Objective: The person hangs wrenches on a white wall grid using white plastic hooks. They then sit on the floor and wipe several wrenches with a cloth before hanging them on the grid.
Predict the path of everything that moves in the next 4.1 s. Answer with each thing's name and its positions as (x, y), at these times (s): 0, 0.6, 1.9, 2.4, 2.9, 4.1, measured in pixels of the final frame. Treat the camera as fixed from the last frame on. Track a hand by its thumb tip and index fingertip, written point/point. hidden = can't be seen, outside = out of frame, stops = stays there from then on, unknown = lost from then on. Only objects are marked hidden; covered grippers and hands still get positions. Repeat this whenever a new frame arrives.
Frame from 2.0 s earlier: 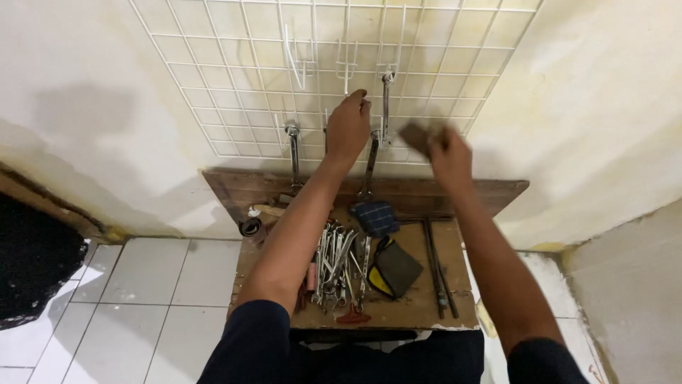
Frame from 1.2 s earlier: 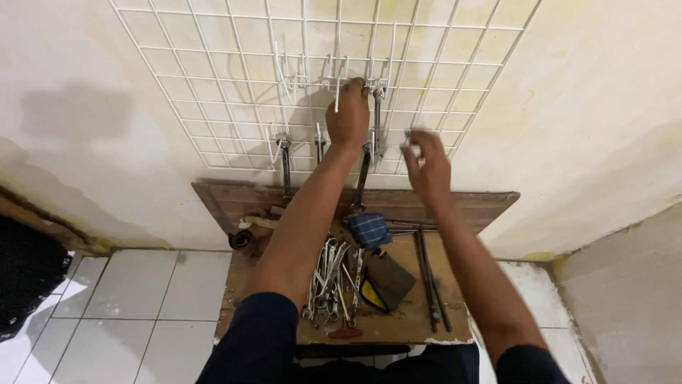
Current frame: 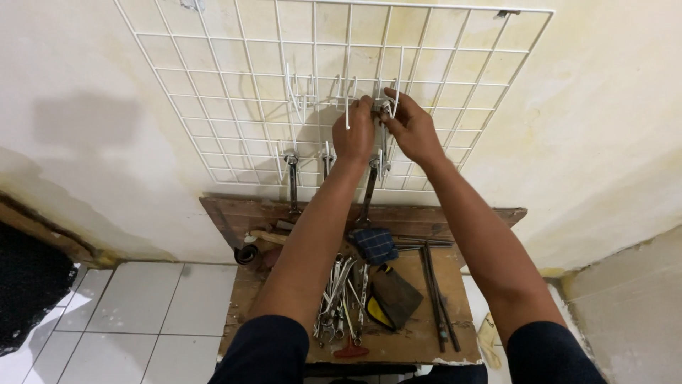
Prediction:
steel combination wrench: (384, 137) (392, 141) (412, 153) (420, 153) (428, 153) (443, 180)
white grid hook: (393, 102) (397, 96) (405, 100) (409, 103) (436, 93) (433, 114)
left hand: (364, 98)/(379, 110) (374, 112)/(371, 109) (380, 118)/(375, 116) (368, 103)/(385, 129) (381, 116)/(376, 108) (399, 99)/(396, 102)
right hand: (389, 121)/(387, 89) (392, 114)/(397, 83) (386, 110)/(389, 101) (400, 96)/(399, 96) (435, 71)/(426, 85) (439, 112)/(419, 115)

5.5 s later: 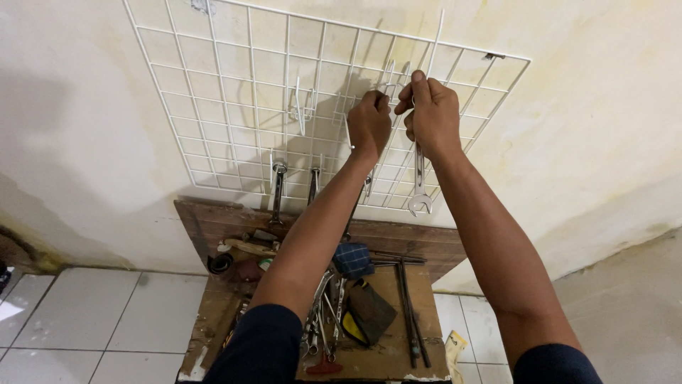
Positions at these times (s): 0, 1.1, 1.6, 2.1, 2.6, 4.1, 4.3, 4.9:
steel combination wrench: (419, 165) (413, 165) (391, 159) (420, 185) (443, 182) (403, 154) (402, 155) (400, 161)
white grid hook: (416, 90) (400, 90) (402, 101) (395, 92) (401, 85) (413, 85) (414, 85) (410, 90)
left hand: (386, 98)/(386, 100) (381, 103)/(379, 99) (383, 106)/(385, 99) (384, 113)/(389, 103) (388, 115)/(389, 105) (388, 112)/(390, 104) (388, 112)/(392, 104) (383, 117)/(391, 101)
right hand: (422, 72)/(403, 98) (401, 82)/(387, 106) (393, 106)/(393, 94) (389, 106)/(389, 108) (398, 100)/(400, 99) (422, 86)/(406, 89) (421, 84)/(404, 89) (416, 88)/(398, 98)

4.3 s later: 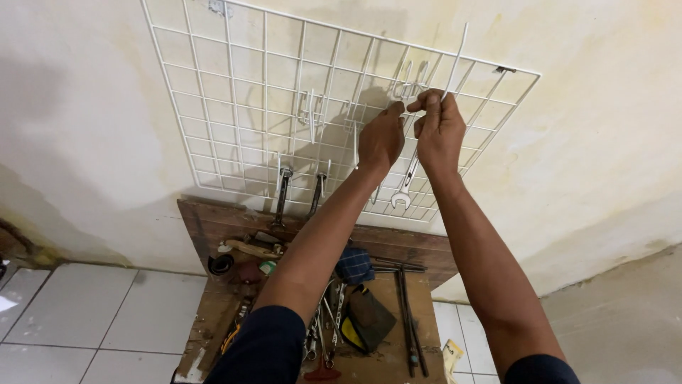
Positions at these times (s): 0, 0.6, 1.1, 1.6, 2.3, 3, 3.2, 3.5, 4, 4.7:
steel combination wrench: (413, 164) (410, 171) (407, 168) (399, 180) (412, 187) (403, 185) (409, 190) (403, 188) (389, 168) (390, 165)
white grid hook: (429, 95) (424, 99) (429, 100) (415, 107) (416, 109) (410, 114) (412, 114) (410, 116) (408, 117) (410, 109)
left hand: (399, 120)/(403, 112) (393, 124)/(402, 108) (386, 121)/(385, 107) (387, 117)/(383, 112) (385, 119)/(383, 113) (383, 117)/(382, 108) (382, 120)/(382, 112) (382, 119)/(382, 110) (384, 120)/(381, 108) (383, 126)/(382, 104)
right hand: (437, 95)/(419, 98) (431, 98)/(412, 107) (437, 101)/(416, 105) (420, 102)/(393, 117) (422, 98)/(399, 126) (415, 107)/(396, 129) (410, 105)/(392, 136) (412, 114)/(392, 133) (396, 137)/(407, 111) (398, 143)/(390, 143)

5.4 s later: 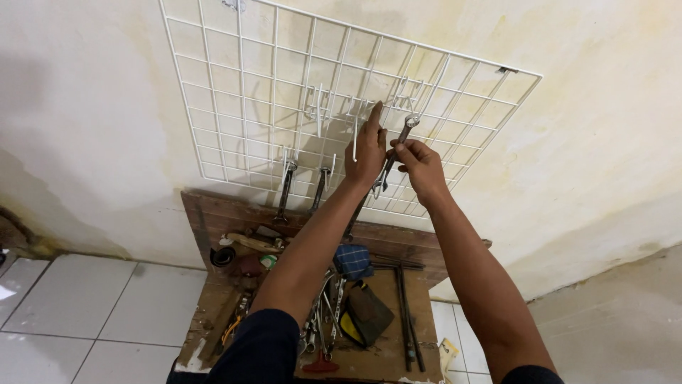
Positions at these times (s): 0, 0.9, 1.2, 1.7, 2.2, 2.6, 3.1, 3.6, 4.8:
steel combination wrench: (394, 156) (451, 144) (469, 142) (477, 139) (512, 135) stops
white grid hook: (355, 129) (355, 129) (355, 129) (355, 129) (355, 129) (355, 129) (355, 129) (376, 125) (402, 113)
left hand: (385, 130)/(378, 101) (379, 156)/(376, 143) (377, 159)/(373, 145) (374, 162)/(369, 149) (375, 157)/(372, 146) (373, 155)/(370, 151) (346, 162)/(342, 163) (371, 54)/(372, 55) (386, 58)/(383, 56)
right hand: (398, 146)/(394, 144) (397, 153)/(399, 148) (401, 150)/(400, 148) (398, 153)/(400, 149) (417, 161)/(416, 155) (420, 158)/(423, 147) (395, 129)/(385, 128) (391, 109)/(371, 122) (423, 75)/(410, 89)

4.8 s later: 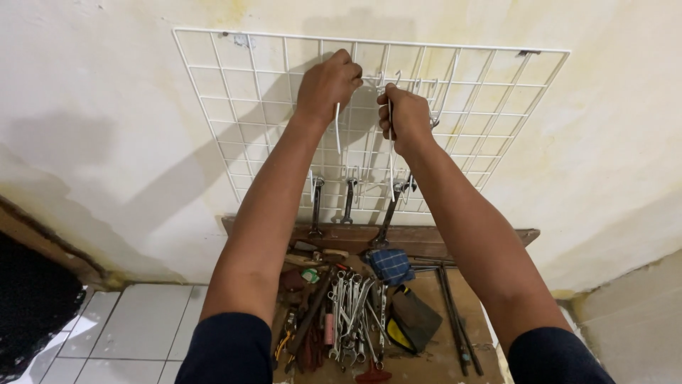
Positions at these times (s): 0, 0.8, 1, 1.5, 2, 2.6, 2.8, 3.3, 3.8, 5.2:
white grid hook: (390, 123) (390, 108) (373, 114) (366, 118) (377, 109) (387, 110) (394, 108) (397, 107) (400, 106) (389, 122)
left hand: (358, 77)/(356, 76) (376, 74)/(376, 64) (375, 74)/(373, 70) (370, 73)/(368, 74) (371, 80)/(373, 74) (369, 78)/(372, 72) (370, 76)/(372, 68) (372, 80)/(375, 68) (368, 81)/(371, 74) (369, 85)/(383, 75)
right hand: (392, 87)/(382, 102) (385, 84)/(379, 102) (390, 85)/(376, 100) (377, 106)/(384, 95) (369, 111)/(378, 90) (379, 105)/(375, 94) (385, 102)/(380, 90) (392, 97)/(387, 84) (390, 99)/(386, 90) (381, 114)/(377, 99)

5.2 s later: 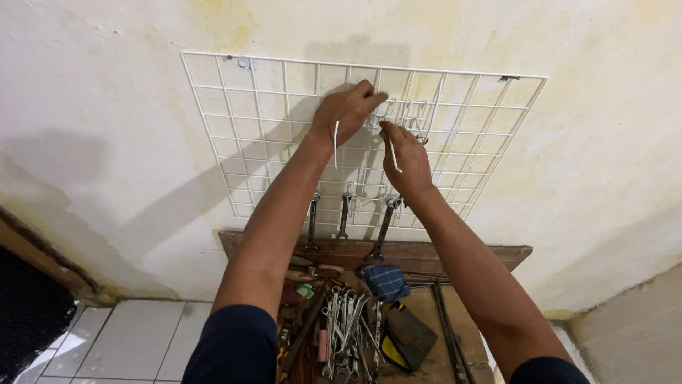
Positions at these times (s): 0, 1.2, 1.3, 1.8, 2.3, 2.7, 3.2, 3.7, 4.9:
left hand: (372, 106)/(386, 97) (372, 101)/(380, 98) (373, 101)/(379, 101) (373, 101)/(382, 100) (372, 105)/(384, 100) (370, 103)/(379, 97) (369, 103)/(378, 97) (354, 102)/(362, 92) (326, 108)/(336, 105)
right hand: (383, 135)/(380, 121) (384, 132)/(380, 118) (384, 132)/(379, 118) (383, 124)/(392, 92) (385, 121)/(386, 108) (382, 123)/(383, 113) (383, 127)/(381, 115) (371, 177)/(383, 147) (337, 161)/(333, 146)

